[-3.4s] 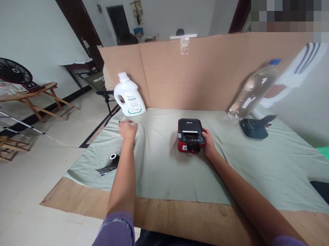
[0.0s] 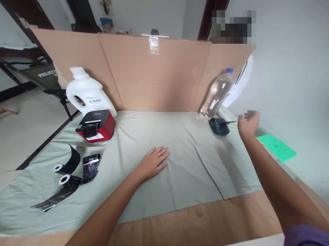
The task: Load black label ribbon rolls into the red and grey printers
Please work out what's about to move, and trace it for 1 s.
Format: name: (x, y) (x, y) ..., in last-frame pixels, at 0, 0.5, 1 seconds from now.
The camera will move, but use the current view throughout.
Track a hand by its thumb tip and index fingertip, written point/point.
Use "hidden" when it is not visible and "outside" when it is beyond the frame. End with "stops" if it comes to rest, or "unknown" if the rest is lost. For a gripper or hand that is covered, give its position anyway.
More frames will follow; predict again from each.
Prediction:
left hand: (166, 163)/(169, 153) (194, 127)/(195, 126) (210, 122)/(205, 117)
right hand: (241, 118)/(246, 112) (215, 130)/(226, 127) (207, 133)/(220, 131)

